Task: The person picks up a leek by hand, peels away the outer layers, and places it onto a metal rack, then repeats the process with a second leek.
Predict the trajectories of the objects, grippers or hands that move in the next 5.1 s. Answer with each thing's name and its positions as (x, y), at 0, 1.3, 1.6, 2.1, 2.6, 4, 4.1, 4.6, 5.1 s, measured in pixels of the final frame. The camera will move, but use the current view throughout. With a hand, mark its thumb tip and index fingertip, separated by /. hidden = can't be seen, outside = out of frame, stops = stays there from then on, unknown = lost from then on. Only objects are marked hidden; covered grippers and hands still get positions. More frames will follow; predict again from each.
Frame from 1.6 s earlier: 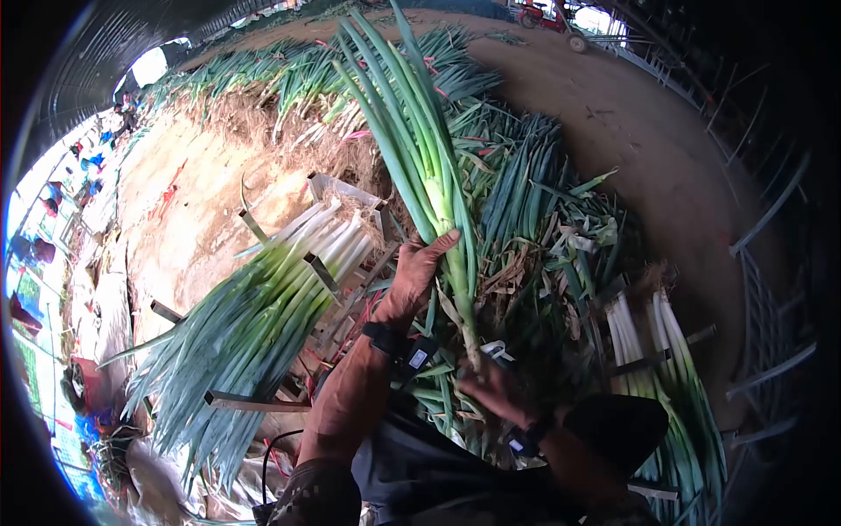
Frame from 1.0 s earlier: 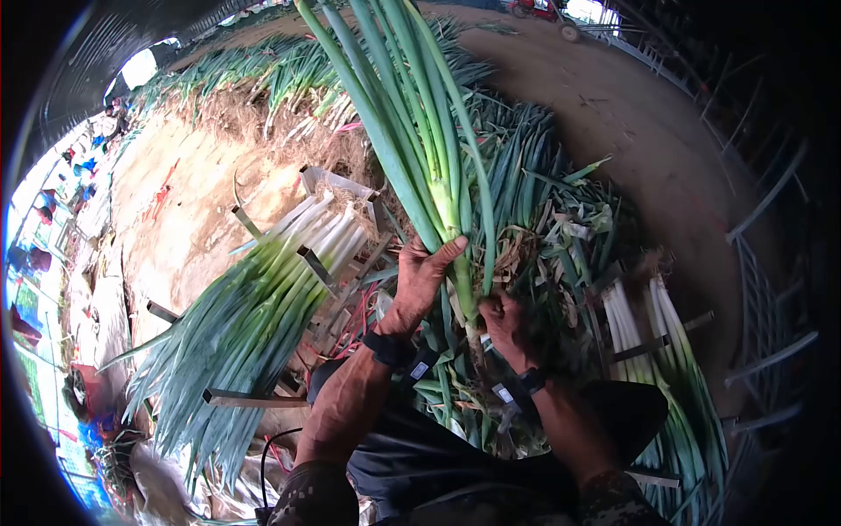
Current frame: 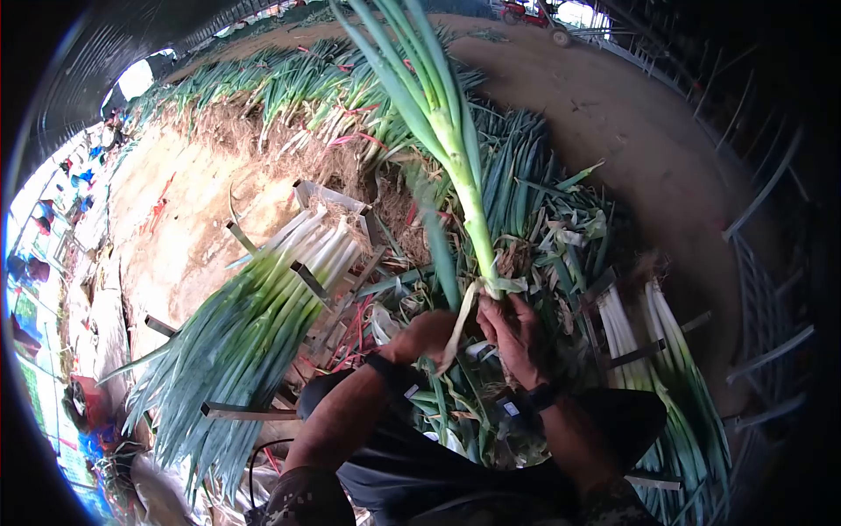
long green leek: (460, 178) (428, 235) (396, 230) (393, 232) (389, 233) (409, 243) (408, 243) (379, 243) (367, 234)
left hand: (462, 338)/(454, 335) (451, 245)/(444, 240) (393, 222)/(408, 213) (384, 220)/(399, 213) (362, 214)/(395, 210) (385, 222)/(423, 224) (385, 222)/(422, 224) (346, 216)/(408, 211) (328, 217)/(393, 207)
right hand: (484, 300)/(481, 303) (468, 312)/(471, 304) (486, 354)/(488, 352) (458, 340)/(456, 337) (456, 335)/(457, 323) (450, 310)/(447, 305) (446, 310)/(444, 304) (479, 367)/(485, 366) (444, 363)/(437, 353)

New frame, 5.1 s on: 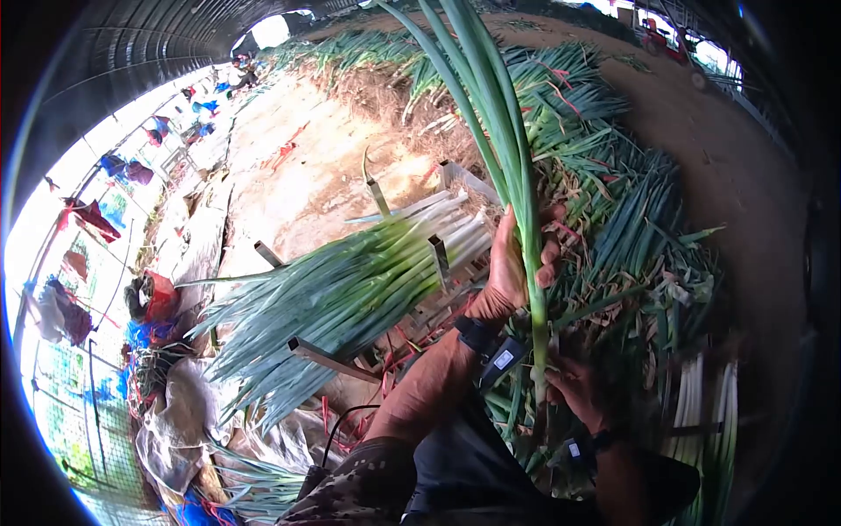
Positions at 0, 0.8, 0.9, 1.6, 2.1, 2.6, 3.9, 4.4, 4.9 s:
long green leek: (527, 230) (537, 235) (536, 238) (515, 227) (516, 242) (511, 244) (481, 248) (459, 242) (458, 247)
left hand: (501, 203)/(560, 212) (558, 229)/(557, 234) (556, 225)/(557, 229) (492, 189)/(528, 190) (478, 197)/(537, 215) (471, 196)/(524, 221) (439, 195)/(492, 209) (407, 194)/(455, 193) (413, 198)/(436, 201)
right hand: (549, 374)/(544, 363) (552, 365)/(553, 371) (545, 370)/(551, 376) (584, 375)/(587, 362) (600, 327)/(588, 327) (572, 415)/(576, 418) (557, 398)/(556, 383) (579, 399)/(580, 384) (577, 405)/(575, 397)

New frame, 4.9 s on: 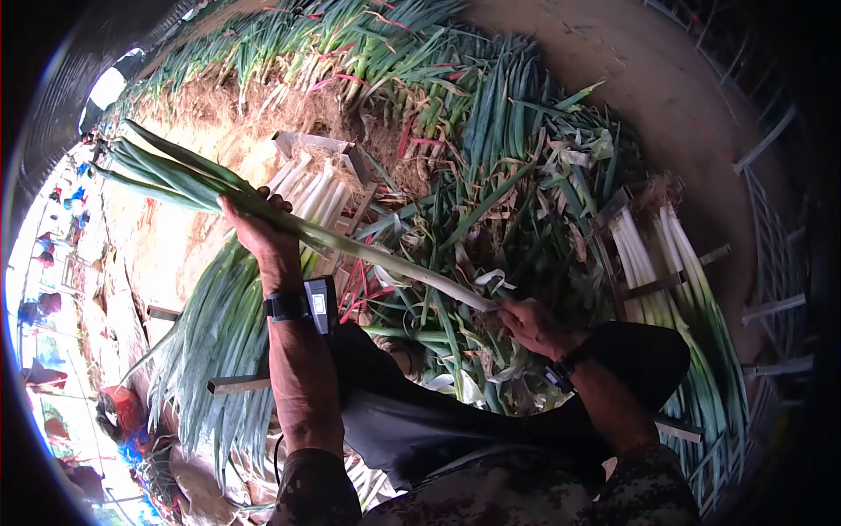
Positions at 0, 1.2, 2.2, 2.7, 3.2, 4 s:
long green leek: (282, 221) (271, 242) (286, 221) (288, 216) stops
left hand: (220, 198)/(246, 186) (203, 228)/(225, 214) (218, 216)/(243, 188) (227, 202)/(261, 185) (233, 196)/(264, 182) (229, 199)/(255, 180)
right hand: (502, 317)/(496, 308) (487, 305)/(484, 291) (456, 281)/(458, 270) (454, 276)/(454, 269) (450, 273)/(448, 266) (481, 250)/(477, 252)

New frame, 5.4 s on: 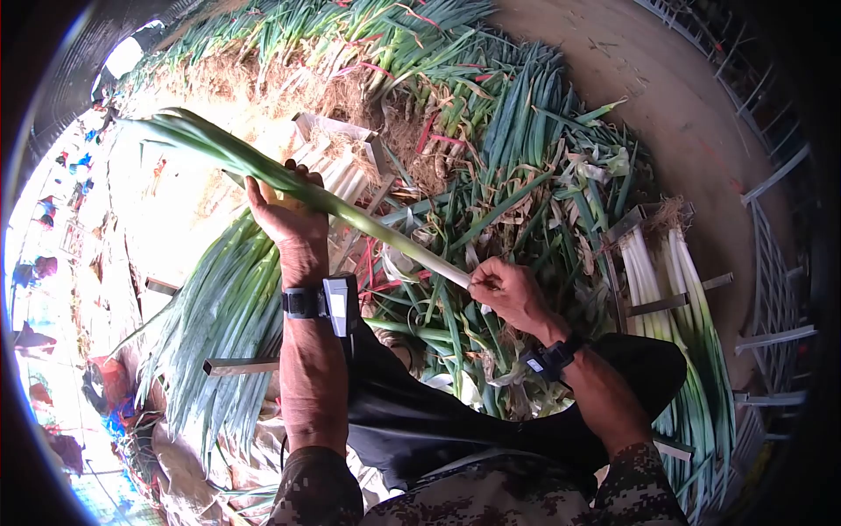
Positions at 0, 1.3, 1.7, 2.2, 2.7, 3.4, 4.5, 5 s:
long green leek: (315, 196) (314, 210) (306, 212) (248, 237) (258, 208) (195, 245) (216, 222) (214, 233)
left hand: (249, 180)/(277, 162) (259, 176)/(270, 170) (262, 183)/(261, 183) (210, 228)/(217, 218) (250, 219)/(238, 210) (194, 248)/(192, 249) (218, 224)/(220, 225) (238, 210)/(227, 202)
right hand: (473, 289)/(476, 281) (512, 301)/(502, 295) (495, 317)/(494, 308) (515, 313)/(511, 299) (503, 320)/(496, 317) (495, 333)/(495, 330) (485, 339)/(490, 339) (477, 337)/(474, 338)

